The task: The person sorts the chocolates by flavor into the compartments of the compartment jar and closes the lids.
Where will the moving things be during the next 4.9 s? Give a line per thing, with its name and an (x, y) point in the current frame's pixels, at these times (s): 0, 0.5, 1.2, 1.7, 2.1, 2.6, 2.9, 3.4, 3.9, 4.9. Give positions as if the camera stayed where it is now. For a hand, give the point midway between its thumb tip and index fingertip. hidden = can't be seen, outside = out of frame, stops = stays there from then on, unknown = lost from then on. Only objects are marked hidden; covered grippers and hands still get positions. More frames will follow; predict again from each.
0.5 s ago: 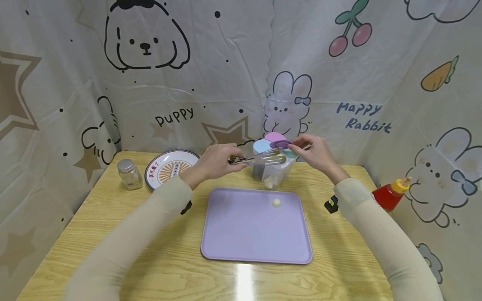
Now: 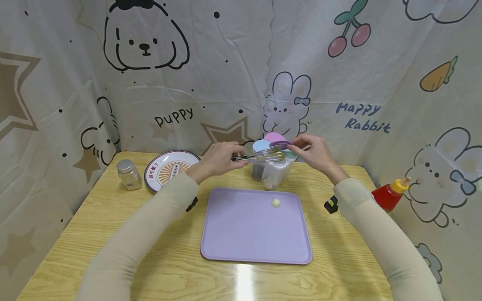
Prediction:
metal tongs: (255, 156) (255, 157) (240, 185) (245, 199) (250, 199) (252, 201) (253, 201) (251, 198) (251, 178) (255, 156)
white chocolate ball: (276, 202) (276, 202) (276, 202) (276, 202) (276, 202) (278, 201) (279, 201) (278, 199) (280, 175) (281, 153)
left hand: (245, 162) (244, 163) (236, 189) (241, 200) (247, 200) (248, 202) (248, 202) (246, 200) (245, 182) (247, 161)

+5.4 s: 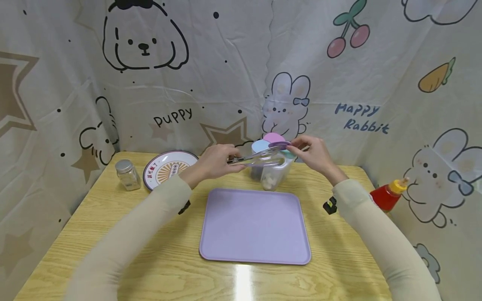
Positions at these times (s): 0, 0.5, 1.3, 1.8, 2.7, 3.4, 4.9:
metal tongs: (253, 158) (221, 179) (181, 205) (172, 210) (155, 220) stops
purple jar lid: (279, 145) (279, 146) (279, 145) (279, 146) (279, 146) (279, 147) (278, 158)
left hand: (241, 165) (216, 182) (178, 206) (169, 211) (180, 194) (242, 164) (272, 162)
right hand: (288, 147) (287, 148) (287, 148) (287, 148) (287, 148) (287, 149) (282, 163)

